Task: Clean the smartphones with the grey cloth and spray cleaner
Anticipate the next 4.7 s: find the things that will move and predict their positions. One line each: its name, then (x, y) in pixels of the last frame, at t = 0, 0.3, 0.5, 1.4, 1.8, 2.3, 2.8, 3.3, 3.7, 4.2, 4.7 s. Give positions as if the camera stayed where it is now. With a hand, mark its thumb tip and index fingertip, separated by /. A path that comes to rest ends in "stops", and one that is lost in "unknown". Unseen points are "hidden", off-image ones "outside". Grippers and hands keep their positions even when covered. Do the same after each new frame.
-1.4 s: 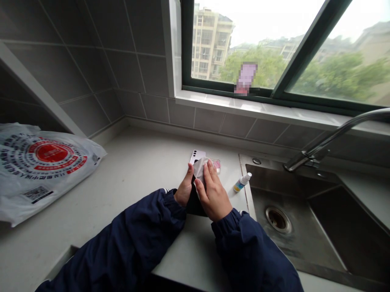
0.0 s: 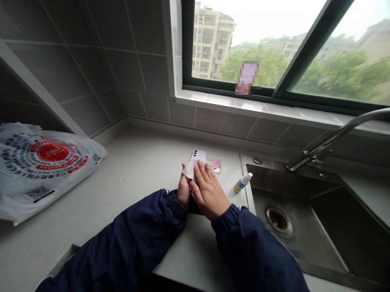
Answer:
white smartphone: (194, 192) (198, 193) (200, 192) (200, 194) (195, 190) (187, 175) (188, 176) (195, 179) (198, 191) (203, 199) (194, 178)
grey cloth: (193, 170) (198, 172) (201, 178) (199, 174) (200, 173) (186, 187) (188, 187) (195, 179) (203, 173) (205, 174) (196, 178)
left hand: (185, 165)/(204, 160) (190, 163)/(208, 158) (190, 162)/(209, 160) (191, 165)/(211, 163) (183, 163)/(208, 163) (166, 156)/(192, 156) (168, 159)/(192, 157) (176, 162)/(197, 158) (187, 167)/(206, 165) (194, 169)/(210, 162) (175, 159)/(197, 156)
right hand: (191, 184)/(194, 166) (196, 181)/(197, 163) (210, 179)/(205, 174) (200, 189)/(199, 170) (190, 197)/(193, 175) (181, 212)/(179, 189) (183, 210)/(181, 189) (188, 203)/(187, 182) (196, 195)/(193, 176) (204, 187)/(203, 168) (190, 200)/(188, 181)

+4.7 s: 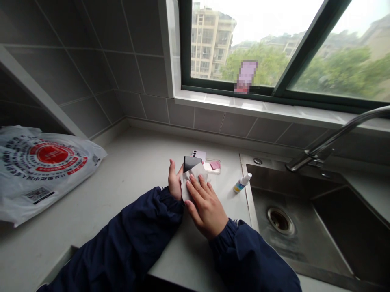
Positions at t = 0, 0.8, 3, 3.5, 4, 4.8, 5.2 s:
white smartphone: (193, 178) (187, 174) hidden (190, 177) (195, 181) (199, 194) (199, 196)
grey cloth: (194, 178) (204, 188) (195, 174) (193, 190) (198, 181) (200, 171) (199, 173)
left hand: (173, 160)/(195, 157) (165, 156)/(187, 151) (177, 163)/(198, 161) (169, 159)/(192, 156) (177, 163)/(203, 164) (191, 164)/(208, 160) (190, 165)/(211, 163)
right hand: (188, 202)/(186, 182) (217, 176)/(207, 175) (182, 188)/(183, 168) (184, 214)/(182, 188) (182, 203)/(184, 181) (202, 171)/(199, 159) (201, 171)/(198, 161)

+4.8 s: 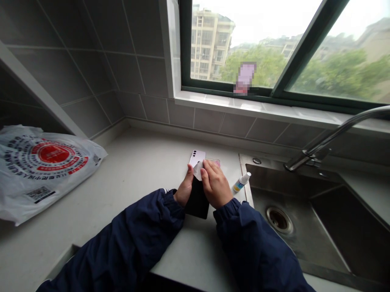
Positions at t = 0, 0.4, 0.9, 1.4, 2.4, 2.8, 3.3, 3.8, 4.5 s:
white smartphone: (199, 193) (200, 195) (200, 191) (196, 185) (189, 179) (192, 181) (191, 180) stops
grey cloth: (200, 170) (199, 173) (205, 171) (200, 179) (198, 196) (194, 189) (194, 189) (196, 191) (197, 188)
left hand: (192, 164)/(208, 160) (190, 164)/(211, 162) (192, 163)/(213, 163) (184, 161)/(204, 159) (170, 160)/(195, 160) (175, 162)/(200, 163) (173, 162)/(201, 167) (171, 160)/(197, 160) (173, 162)/(195, 161)
right hand: (202, 170)/(200, 159) (201, 171)/(199, 160) (212, 174)/(210, 163) (202, 188)/(200, 174) (202, 211)/(190, 195) (192, 205)/(179, 195) (192, 205)/(182, 194) (199, 202)/(189, 191) (199, 201)/(190, 188)

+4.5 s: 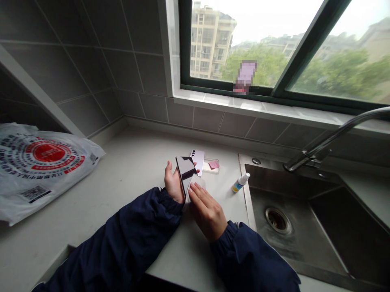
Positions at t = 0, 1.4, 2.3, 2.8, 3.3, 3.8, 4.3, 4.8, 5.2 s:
white smartphone: (188, 178) (188, 172) (191, 176) (192, 178) (193, 178) (200, 189) (205, 199) (201, 192) (199, 188)
grey cloth: (195, 189) (197, 201) (197, 184) (199, 182) (200, 183) (209, 182) (210, 174) (208, 180) (207, 177)
left hand: (171, 162)/(194, 161) (171, 160)/(195, 157) (179, 164)/(201, 163) (182, 165)/(202, 164) (181, 165)/(204, 167) (194, 171)/(210, 170) (203, 179)/(212, 169) (195, 171)/(214, 169) (192, 168)/(209, 167)
right hand: (197, 201)/(188, 188) (200, 191)/(197, 190) (188, 209)/(189, 185) (187, 209)/(192, 183) (184, 215)/(187, 188) (190, 206)/(198, 179) (198, 198)/(205, 173) (202, 193)/(207, 172) (197, 198)/(202, 177)

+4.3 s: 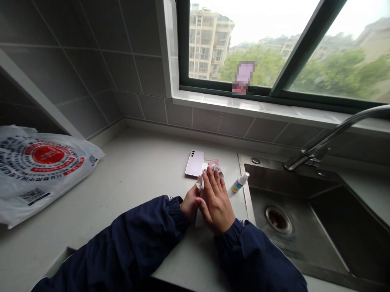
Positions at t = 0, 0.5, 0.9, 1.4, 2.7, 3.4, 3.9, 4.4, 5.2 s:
white smartphone: (204, 199) (201, 192) (198, 189) (199, 191) (197, 191) (187, 176) (192, 180) (200, 190) (199, 192)
grey cloth: (209, 174) (207, 180) (206, 177) (205, 180) (203, 176) (197, 184) (199, 181) (204, 177) (205, 175)
left hand: (202, 179)/(211, 169) (195, 171)/(213, 169) (191, 168)/(209, 167) (195, 170)/(214, 170) (192, 169)/(213, 176) (175, 162)/(198, 163) (183, 165)/(203, 165) (194, 170)/(210, 169) (195, 171)/(212, 175)
right hand: (197, 198)/(204, 173) (201, 194)/(206, 172) (197, 198)/(202, 177) (199, 196)/(204, 175) (194, 204)/(189, 185) (193, 208)/(185, 194) (192, 208)/(187, 190) (196, 200)/(202, 177) (194, 204)/(193, 182)

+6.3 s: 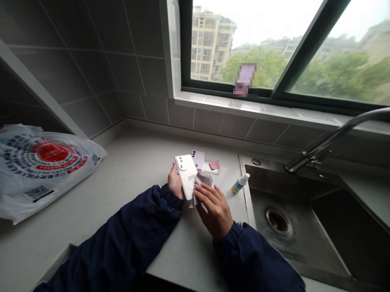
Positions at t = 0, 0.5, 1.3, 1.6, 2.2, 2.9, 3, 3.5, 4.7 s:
white smartphone: (188, 177) (192, 176) (208, 171) (215, 171) (216, 172) (213, 171) stops
grey cloth: (202, 184) (206, 199) (205, 203) (209, 200) (209, 199) (202, 200) (202, 200) (202, 203) (204, 203)
lilac smartphone: (198, 161) (198, 161) (198, 161) (198, 161) (196, 165) (194, 167) (194, 167) (194, 169) (197, 168)
left hand: (176, 163)/(195, 161) (178, 160)/(198, 166) (192, 163)/(202, 164) (199, 169)/(199, 163) (192, 171)/(189, 160) (192, 170)/(183, 158) (192, 170)/(183, 158) (190, 169)/(184, 159) (196, 170)/(191, 164)
right hand: (201, 199)/(193, 192) (205, 197)/(199, 187) (213, 183)/(211, 186) (216, 183)/(216, 185) (216, 182)/(219, 186) (210, 189)/(218, 178) (210, 189)/(217, 179) (208, 189)/(210, 185) (211, 186)/(211, 183)

